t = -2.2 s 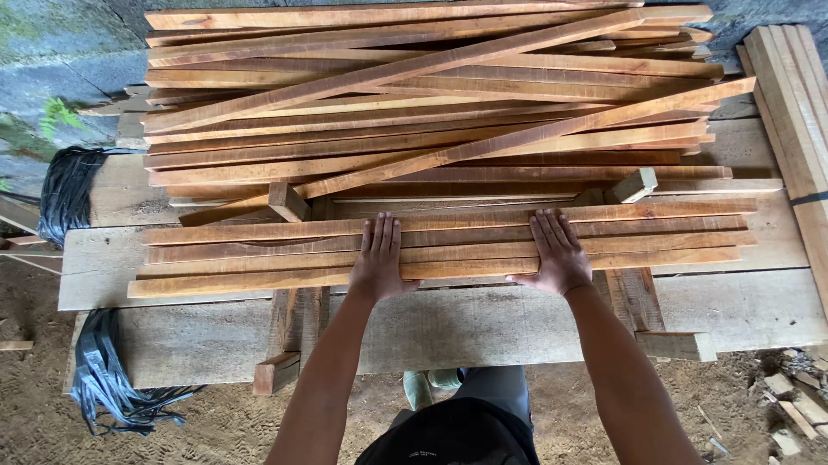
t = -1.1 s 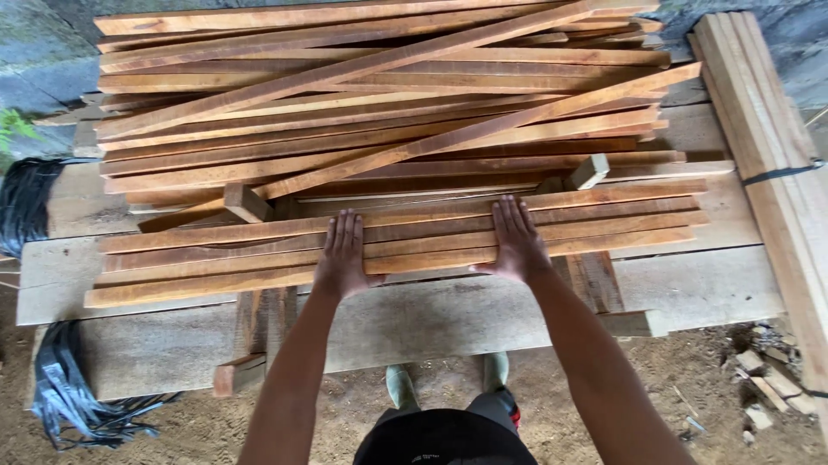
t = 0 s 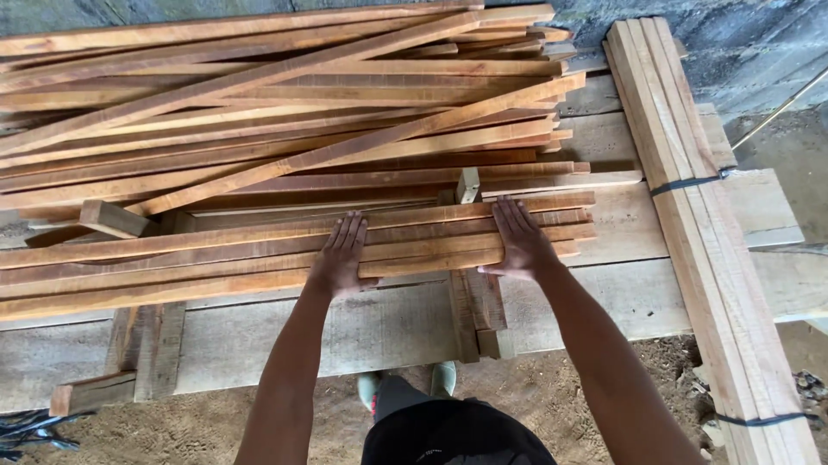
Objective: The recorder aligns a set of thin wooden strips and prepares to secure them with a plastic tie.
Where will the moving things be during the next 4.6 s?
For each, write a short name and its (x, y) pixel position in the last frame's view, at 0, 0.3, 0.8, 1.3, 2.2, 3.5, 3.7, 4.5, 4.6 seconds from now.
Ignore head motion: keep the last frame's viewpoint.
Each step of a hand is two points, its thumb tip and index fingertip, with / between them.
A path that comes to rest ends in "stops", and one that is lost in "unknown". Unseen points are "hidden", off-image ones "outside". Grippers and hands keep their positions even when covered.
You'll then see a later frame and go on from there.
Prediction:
golden-orange wooden strip: (265, 282) (276, 282) (281, 281) (284, 280) (261, 283) (277, 274) (275, 270) (262, 273) (263, 273)
light tan wooden strip: (274, 264) (283, 264) (288, 264) (293, 264) (268, 266) (282, 259) (280, 254) (268, 256) (269, 257)
dark brown wooden strip: (274, 248) (282, 249) (287, 249) (293, 247) (269, 250) (282, 242) (280, 238) (267, 241) (268, 241)
orange-brown wooden strip: (278, 231) (286, 232) (290, 232) (296, 231) (271, 233) (284, 226) (282, 223) (269, 225) (269, 225)
left hand: (375, 282)/(366, 220) (374, 284)/(364, 221) (442, 279)/(426, 217) (442, 280)/(426, 219) (436, 277)/(429, 216) (270, 289)/(235, 225) (271, 287)/(240, 224) (230, 290)/(211, 228) (230, 291)/(212, 228)
right hand: (485, 271)/(491, 204) (484, 271)/(493, 206) (484, 269)/(496, 208) (482, 268)/(499, 211) (465, 275)/(474, 218) (294, 288)/(286, 223) (290, 284)/(285, 217) (285, 282)/(278, 222) (283, 280)/(278, 223)

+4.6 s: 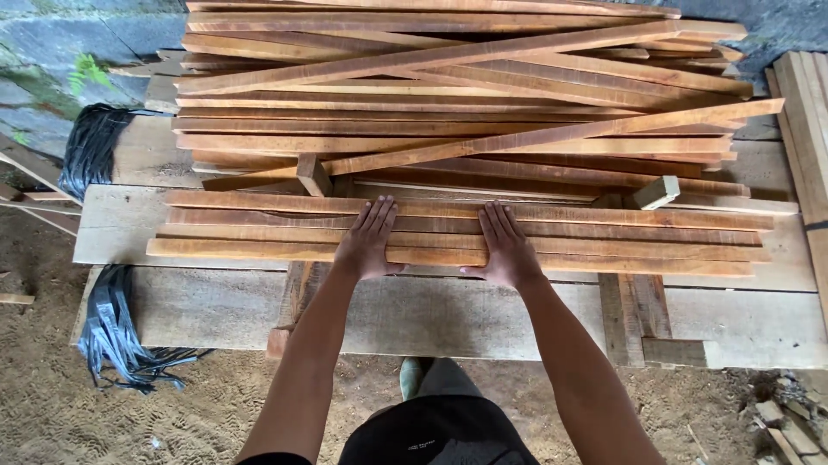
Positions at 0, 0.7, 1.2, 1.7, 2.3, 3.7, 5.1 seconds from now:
golden-orange wooden strip: (445, 257) (432, 257) (432, 257) (459, 267) (453, 270) (466, 267) (455, 273)
light tan wooden strip: (453, 242) (440, 242) (437, 241) (462, 252) (453, 253) (467, 251) (464, 256)
dark brown wooden strip: (454, 226) (443, 225) (436, 225) (456, 239) (443, 238) (459, 237) (463, 241)
orange-brown wooden strip: (458, 211) (447, 209) (439, 211) (458, 224) (443, 222) (460, 223) (464, 227)
left hand: (401, 270)/(394, 205) (397, 271)/(393, 205) (396, 270)/(392, 205) (305, 277)/(301, 212) (290, 276)/(276, 210) (289, 275)/(280, 209) (206, 265)/(178, 244)
right hand: (464, 267)/(480, 210) (458, 264)/(477, 214) (425, 270)/(448, 207) (389, 276)/(397, 213) (368, 275)/(371, 217) (376, 272)/(386, 243) (379, 276)/(389, 250)

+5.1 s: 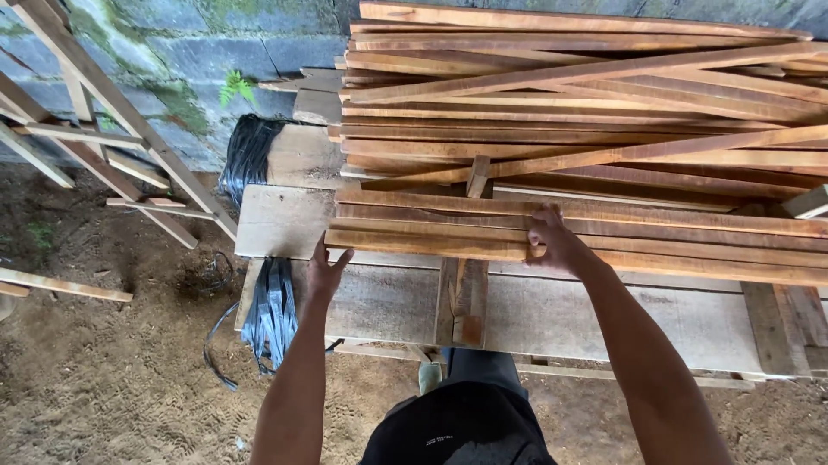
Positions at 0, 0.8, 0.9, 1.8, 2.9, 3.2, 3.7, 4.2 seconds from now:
left hand: (354, 250)/(325, 231) (345, 248)/(328, 228) (346, 248)/(328, 230) (334, 239)/(321, 228) (329, 227)/(322, 213) (327, 227)/(324, 213) (335, 232)/(334, 236) (340, 233)/(332, 235)
right hand: (523, 266)/(534, 241) (519, 267)/(530, 242) (518, 267)/(529, 243) (520, 266)/(530, 240) (515, 246)/(517, 226) (518, 245)/(517, 228) (531, 247)/(530, 228) (535, 251)/(533, 231)

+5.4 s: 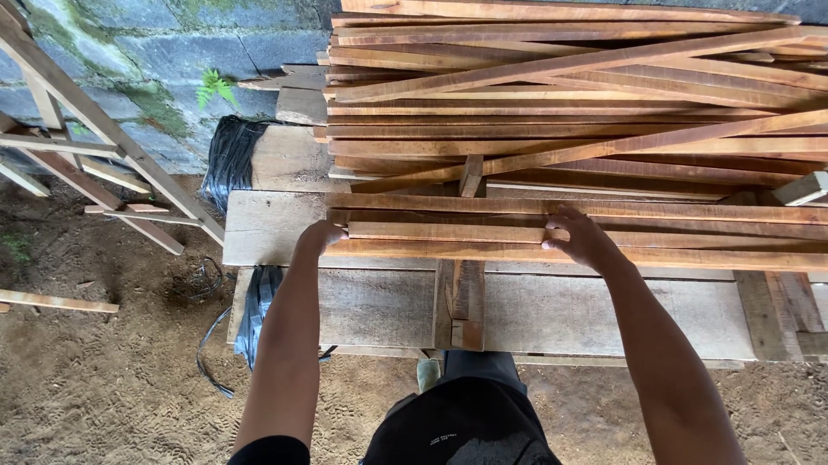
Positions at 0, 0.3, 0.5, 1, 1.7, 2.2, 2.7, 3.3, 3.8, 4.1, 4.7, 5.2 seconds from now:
left hand: (341, 238)/(331, 235) (338, 235)/(326, 234) (326, 233)/(320, 240) (313, 233)/(326, 225) (321, 239)/(325, 233) (321, 238)/(321, 224) (320, 237)/(321, 225) (328, 219)/(326, 223) (323, 209)/(322, 213) (321, 216)/(328, 219) (326, 218)/(329, 227) (308, 213)/(323, 208)
right hand: (546, 246)/(543, 227) (545, 245)/(543, 224) (540, 245)/(538, 225) (538, 245)/(538, 226) (522, 246)/(523, 226) (521, 243)/(520, 231) (520, 238)/(520, 231) (521, 232)/(521, 213) (511, 226)/(510, 206) (523, 226)/(521, 207) (527, 229)/(523, 210) (521, 225)/(519, 207)

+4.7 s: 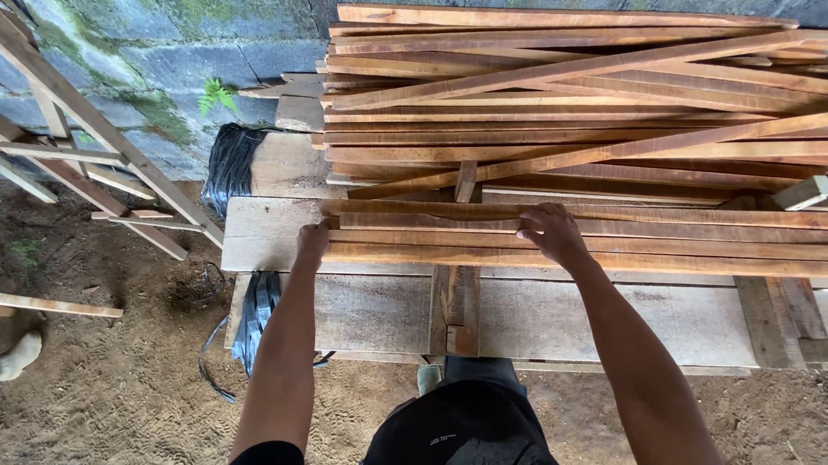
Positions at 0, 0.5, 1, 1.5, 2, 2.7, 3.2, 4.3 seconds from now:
golden-orange wooden strip: (616, 261) (616, 261) (616, 261) (616, 261) (616, 261) (616, 261) (629, 243) (610, 242)
light tan wooden strip: (620, 245) (620, 245) (620, 245) (620, 245) (620, 245) (620, 245) (635, 227) (612, 225)
dark brown wooden strip: (634, 229) (629, 225) (626, 224) (624, 229) (627, 230) (627, 230) (634, 214) (609, 213)
orange-brown wooden strip: (625, 213) (625, 213) (625, 213) (625, 213) (626, 215) (631, 211) (636, 196) (611, 195)
left hand: (325, 225)/(329, 233) (307, 220)/(322, 216) (318, 216)/(330, 222) (321, 221)/(332, 219) (323, 212)/(334, 208) (337, 208)/(335, 202) (438, 245)/(421, 190) (472, 256)/(463, 198)
right hand: (523, 235)/(519, 216) (517, 232)/(515, 213) (508, 233)/(505, 214) (509, 234)/(506, 217) (524, 222)/(533, 207) (521, 217)/(530, 204) (522, 244)/(521, 191) (506, 250)/(520, 192)

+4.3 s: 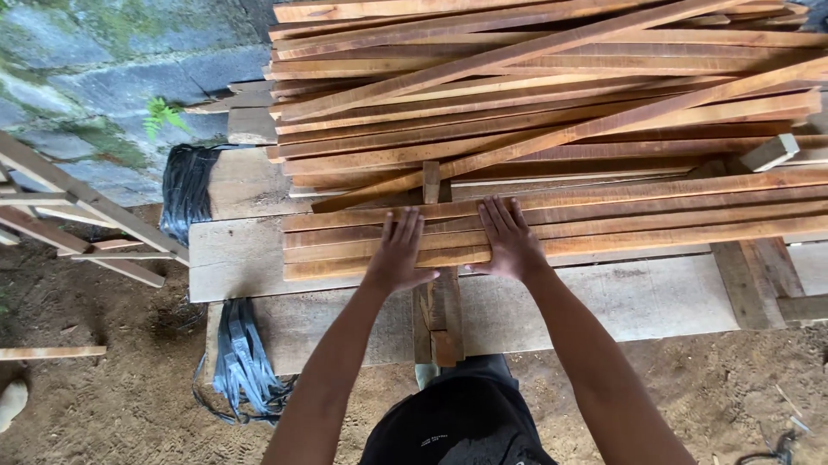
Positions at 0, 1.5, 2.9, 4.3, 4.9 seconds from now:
golden-orange wooden strip: (576, 244) (558, 247) (573, 242) (574, 250) (565, 246)
dark brown wooden strip: (573, 213) (552, 216) (559, 211) (561, 219) (555, 209)
left hand: (438, 275)/(421, 216) (480, 273)/(472, 210) (529, 261)/(522, 197) (471, 266)/(511, 220) (468, 260)/(498, 214)
right hand: (471, 265)/(478, 205) (566, 263)/(581, 192) (629, 227)/(660, 174) (668, 245)/(659, 205) (667, 246)/(662, 202)

